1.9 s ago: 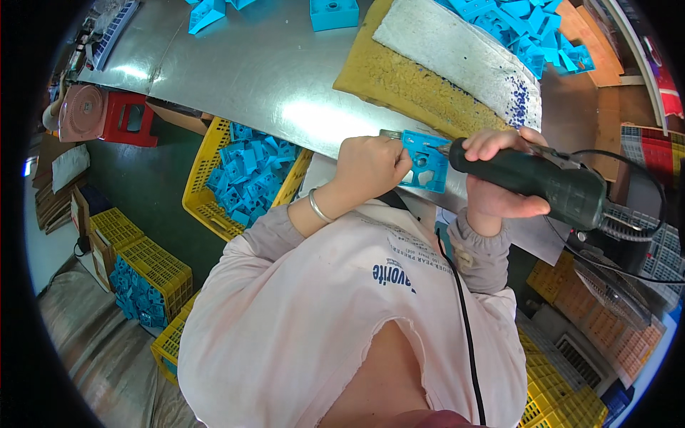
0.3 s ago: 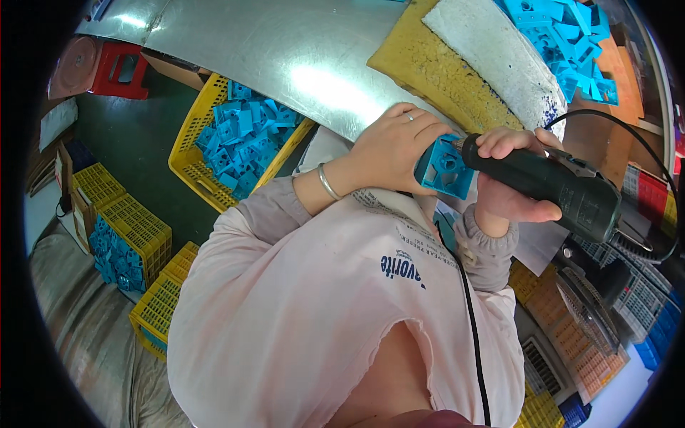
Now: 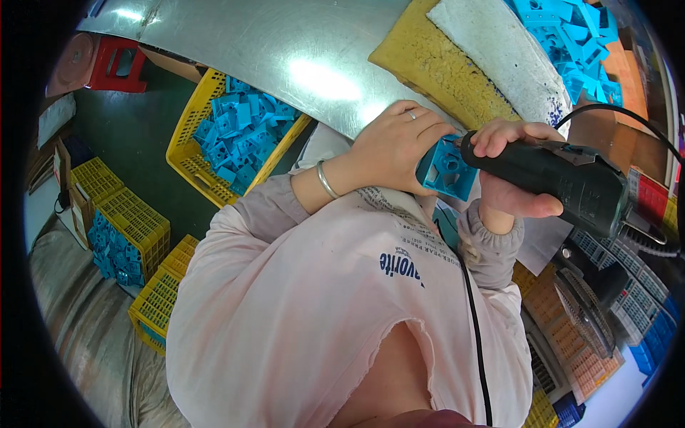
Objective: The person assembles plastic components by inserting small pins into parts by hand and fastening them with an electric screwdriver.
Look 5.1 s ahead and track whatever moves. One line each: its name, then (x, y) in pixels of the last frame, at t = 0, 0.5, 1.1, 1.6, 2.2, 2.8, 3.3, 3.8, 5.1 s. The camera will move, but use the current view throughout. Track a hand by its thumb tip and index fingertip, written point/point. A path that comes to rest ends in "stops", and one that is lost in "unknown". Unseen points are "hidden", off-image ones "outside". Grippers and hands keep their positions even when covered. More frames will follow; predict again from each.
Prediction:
dark green electric screwdriver: (547, 178) (547, 159) (561, 190) (560, 190) (555, 180) (566, 193) (569, 204) (565, 187) (566, 181)
right hand: (558, 234)/(533, 121) (552, 212)/(515, 88) (573, 240)/(564, 133) (571, 241)/(558, 132) (547, 229)/(528, 108) (575, 241)/(575, 147) (574, 254)/(579, 157) (571, 241)/(556, 138) (592, 239)/(575, 135)

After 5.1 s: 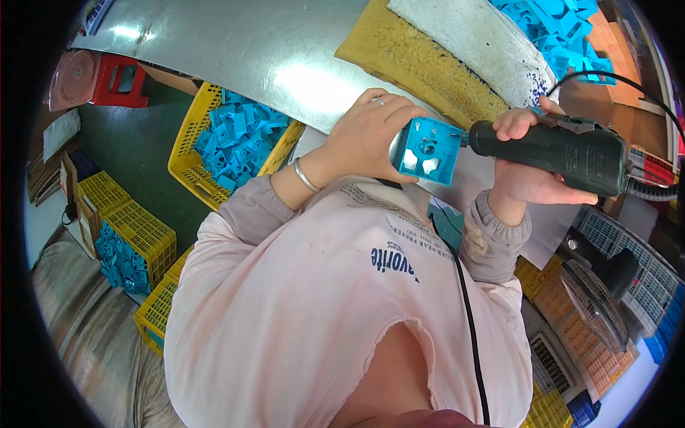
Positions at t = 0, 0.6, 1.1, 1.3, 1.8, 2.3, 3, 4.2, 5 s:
dark green electric screwdriver: (550, 152) (552, 171) (549, 169) (545, 171) (565, 189) (551, 178) (549, 176) (546, 153) (555, 137)
blue plastic housing: (429, 151) (430, 151) (429, 151) (429, 151) (432, 152) (433, 152) (433, 152) (432, 153) (285, 27)
left hand: (413, 173)/(427, 117) (414, 174)/(428, 118) (415, 174)/(428, 117) (415, 174)/(428, 117) (409, 172)/(450, 147) (412, 172)/(446, 147) (411, 172)/(446, 146) (410, 172)/(446, 146) (300, 54)/(265, 13)
right hand: (590, 215)/(552, 99) (589, 242)/(555, 109) (583, 243)/(555, 113) (582, 242)/(549, 113) (598, 258)/(577, 133) (587, 248)/(559, 125) (585, 245)/(552, 127) (583, 220)/(539, 101) (586, 187)/(557, 101)

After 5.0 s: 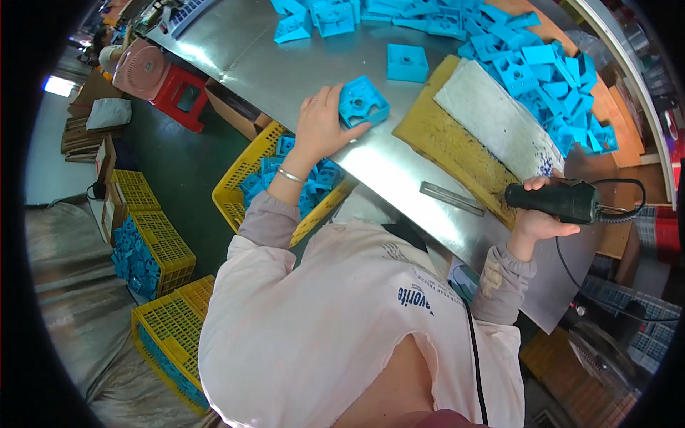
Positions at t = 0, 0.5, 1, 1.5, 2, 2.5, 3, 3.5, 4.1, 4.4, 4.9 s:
dark green electric screwdriver: (553, 200) (550, 201) (554, 202) (556, 202) (559, 199) (562, 197) (570, 196) (561, 199) (556, 207) stops
blue plastic housing: (363, 103) (347, 103) (347, 103) (347, 103) (347, 103) (347, 103) (227, 132) hidden hidden hidden hidden
blue plastic housing: (335, 19) (335, 19) (343, 52) (319, 35) (342, 49) stops
blue plastic housing: hidden (328, 8) (328, 8) (328, 8) (328, 8) (328, 8) (328, 8) (328, 8) (328, 8) (326, 7) outside
left hand: (366, 127)/(344, 86) (324, 28)/(314, 34) (327, 52)/(320, 60) (310, 42)/(303, 52) (339, 102)/(334, 103) (334, 116)/(327, 117) (223, 145)/(223, 148) (254, 84)/(247, 80) (322, 27)/(323, 20) (319, 21)/(313, 19) outside
right hand: (580, 236)/(555, 171) (572, 234)/(551, 173) (577, 236)/(555, 176) (580, 234)/(558, 176) (586, 230)/(564, 173) (588, 224)/(566, 171) (593, 227)/(569, 173) (585, 228)/(563, 172) (576, 241)/(560, 181) stops

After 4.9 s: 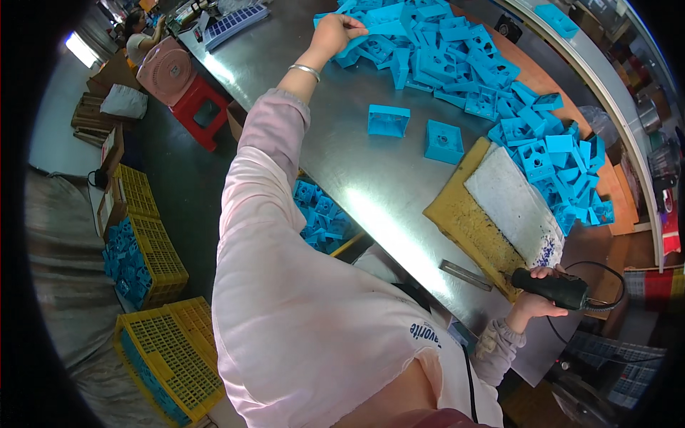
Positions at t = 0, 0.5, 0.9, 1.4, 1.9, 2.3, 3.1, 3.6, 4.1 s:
dark green electric screwdriver: (551, 288) (549, 291) (549, 293) (548, 294) (547, 297) (565, 316) (567, 278) (555, 292) (555, 292)
blue plastic housing: (353, 44) (407, 90) (413, 86) (402, 98) stops
blue plastic housing: (387, 21) (454, 68) (458, 65) (447, 93) (451, 92) (472, 129) (451, 216) (479, 235) (470, 244)
left hand: (363, 31)/(358, 28) (430, 67)/(427, 74) (438, 62)/(435, 70) (430, 85)/(427, 80) (430, 92)/(430, 85) (439, 139)/(438, 130) (430, 242)/(427, 237) (447, 269)/(449, 268) (431, 268)/(446, 270)
right hand: (565, 317)/(559, 264) (561, 322)/(556, 268) (560, 324)/(556, 270) (560, 325)/(556, 271) (559, 328)/(558, 275) (586, 323)/(580, 309) (573, 291)/(568, 278) (499, 266)/(512, 233) (488, 270)/(502, 242)

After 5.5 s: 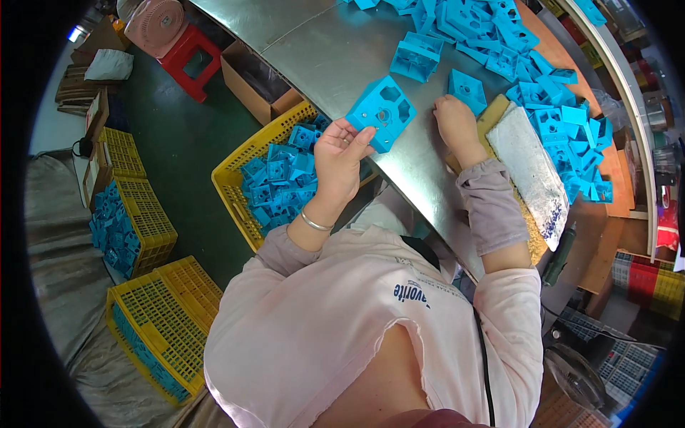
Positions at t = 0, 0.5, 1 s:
blue plastic housing: (382, 113) (387, 113) (425, 121)
left hand: (372, 128)/(364, 120) (378, 131)/(369, 122) (416, 151)/(403, 138)
right hand: (441, 109)/(440, 111) (430, 122)/(431, 119) (433, 165)/(439, 159)

